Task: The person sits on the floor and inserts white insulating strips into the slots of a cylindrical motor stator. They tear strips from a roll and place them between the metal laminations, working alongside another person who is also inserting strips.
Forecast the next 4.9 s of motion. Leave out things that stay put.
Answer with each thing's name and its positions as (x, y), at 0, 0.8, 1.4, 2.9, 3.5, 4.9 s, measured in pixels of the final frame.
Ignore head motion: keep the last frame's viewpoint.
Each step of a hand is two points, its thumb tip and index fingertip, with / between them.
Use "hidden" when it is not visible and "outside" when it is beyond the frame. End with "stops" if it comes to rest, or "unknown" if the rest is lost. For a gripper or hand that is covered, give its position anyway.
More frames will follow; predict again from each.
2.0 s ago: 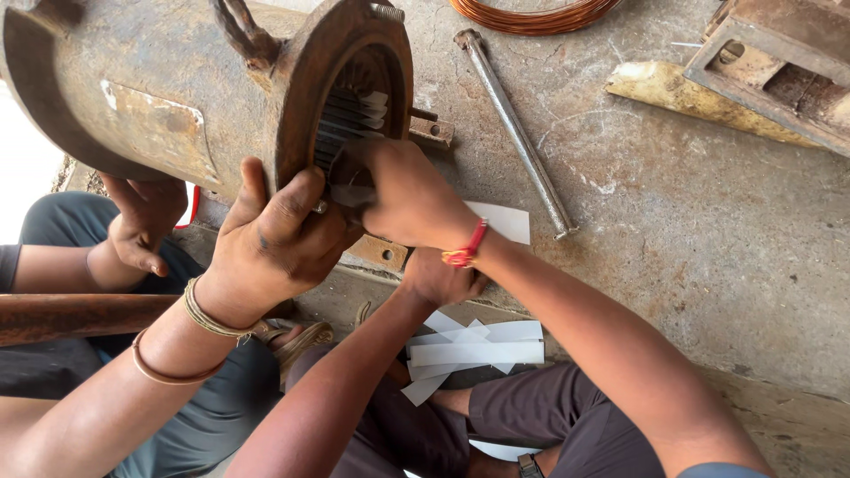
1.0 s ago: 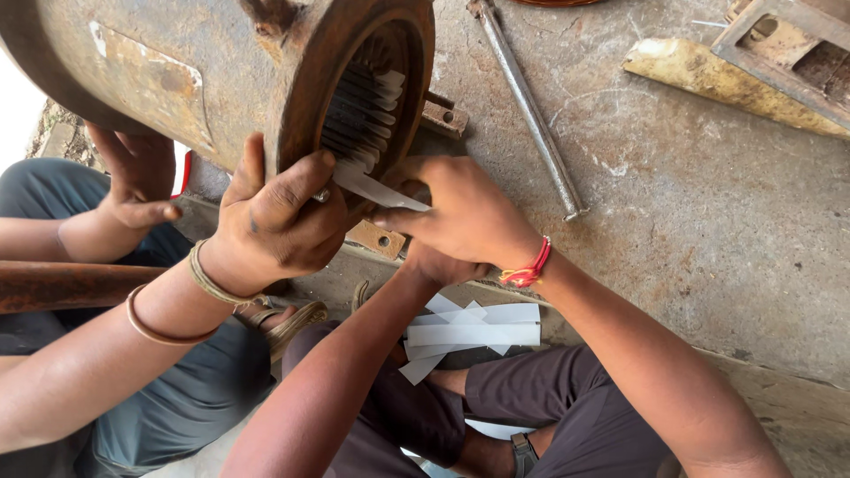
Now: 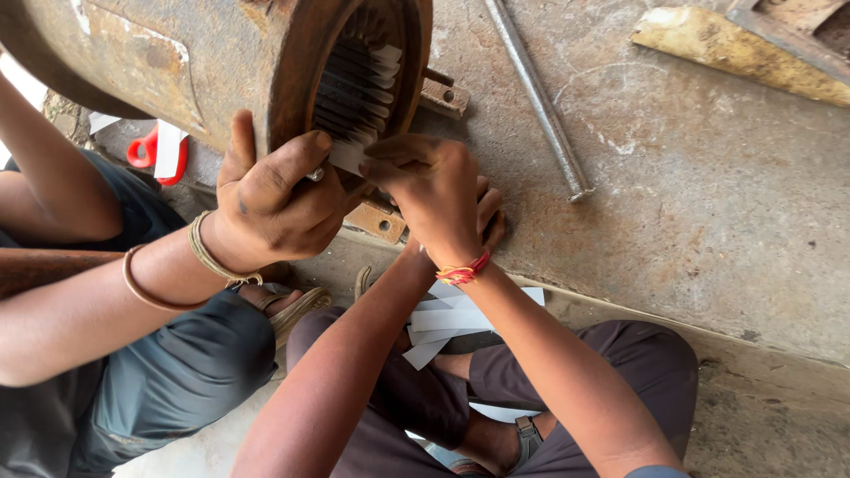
white insulating strip: (348, 157) (367, 169) (390, 177) (366, 164) (358, 162) (347, 161)
right hand: (366, 166)/(367, 153) (403, 187)/(407, 191) (441, 184)/(439, 178) (381, 168)/(378, 163) (379, 168)/(379, 166) (373, 160)/(370, 156)

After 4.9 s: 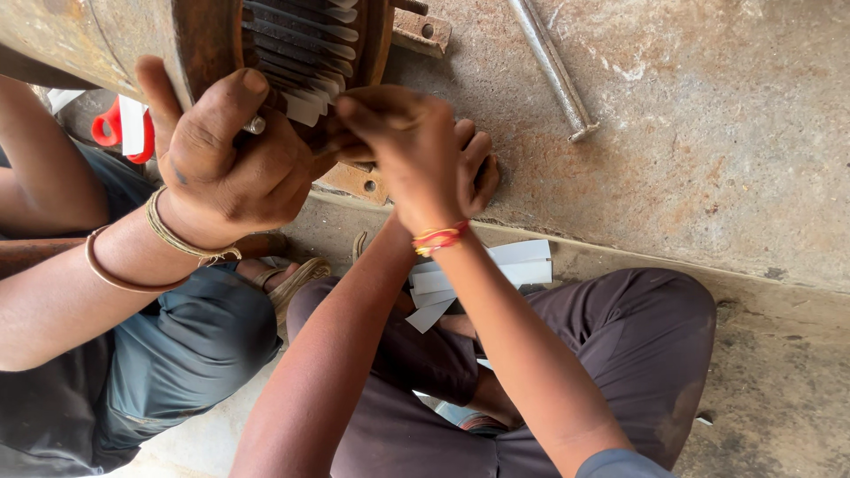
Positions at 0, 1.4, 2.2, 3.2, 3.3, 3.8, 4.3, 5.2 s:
white insulating strip: (305, 109) (304, 106) (295, 93) (305, 103) (309, 102) (315, 92) hidden hidden
left hand: (485, 158)/(471, 157) (494, 154)/(479, 156) (475, 138)/(483, 159) (495, 155)/(481, 156) (494, 156)/(481, 159) (502, 150)/(489, 153) (489, 158)/(480, 153) (276, 152)/(285, 157)
right hand: (339, 107)/(337, 103) (318, 117)/(325, 118) (386, 135)/(392, 130) (307, 116)/(336, 139) (307, 116)/(340, 140) (319, 114)/(336, 119) (317, 94)/(311, 87) (311, 102)/(332, 115)

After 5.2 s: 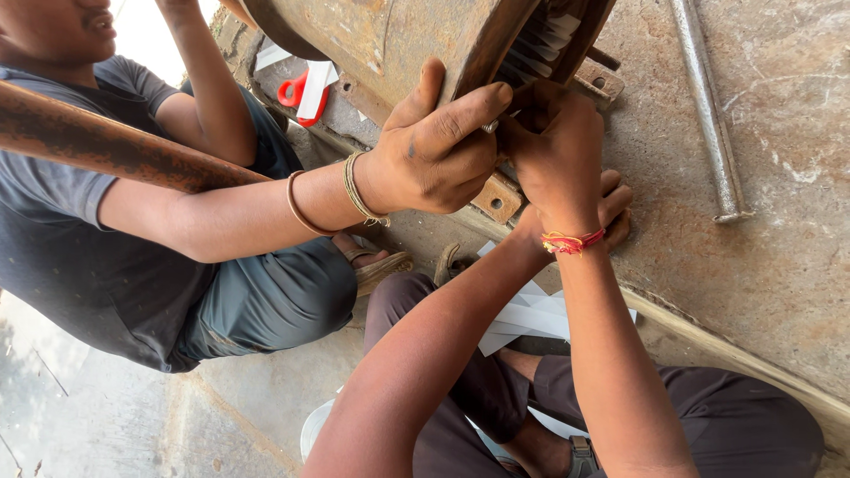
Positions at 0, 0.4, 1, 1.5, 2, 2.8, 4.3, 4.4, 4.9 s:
white insulating strip: hidden hidden hidden outside (702, 428) (575, 324) (616, 335) (622, 348) (595, 304)
left hand: (464, 140)/(470, 146) (465, 135)/(474, 143) (515, 161)/(538, 147) (655, 232)/(642, 209) (581, 296)/(571, 281) (548, 326)/(568, 324) (558, 319)/(574, 311) (564, 317)/(583, 308) (575, 311)/(570, 302)
right hand: (501, 107)/(512, 122) (508, 110)/(504, 119) (534, 115)/(534, 125) outside (608, 468)/(614, 467) (542, 429)/(547, 435) (696, 377)/(698, 352) (691, 372)/(695, 353) (638, 350)/(644, 340)

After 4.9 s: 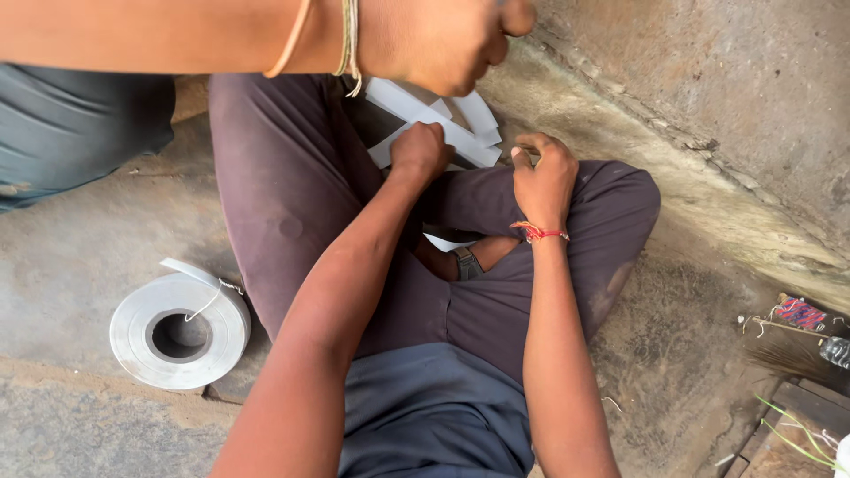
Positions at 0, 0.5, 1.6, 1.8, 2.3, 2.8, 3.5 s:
white insulating strip: hidden hidden (467, 162) (474, 136) (481, 128) (490, 137) outside
left hand: (439, 152)/(432, 146) (431, 138)/(434, 111) (477, 92)/(470, 85) (475, 104)/(457, 112) (470, 126)/(462, 127) (471, 120)/(466, 117) outside
right hand: (516, 147)/(520, 137) (507, 142)/(517, 145) (462, 187)/(466, 190) (479, 184)/(505, 141) (483, 169)/(521, 116) (493, 159)/(520, 120) outside

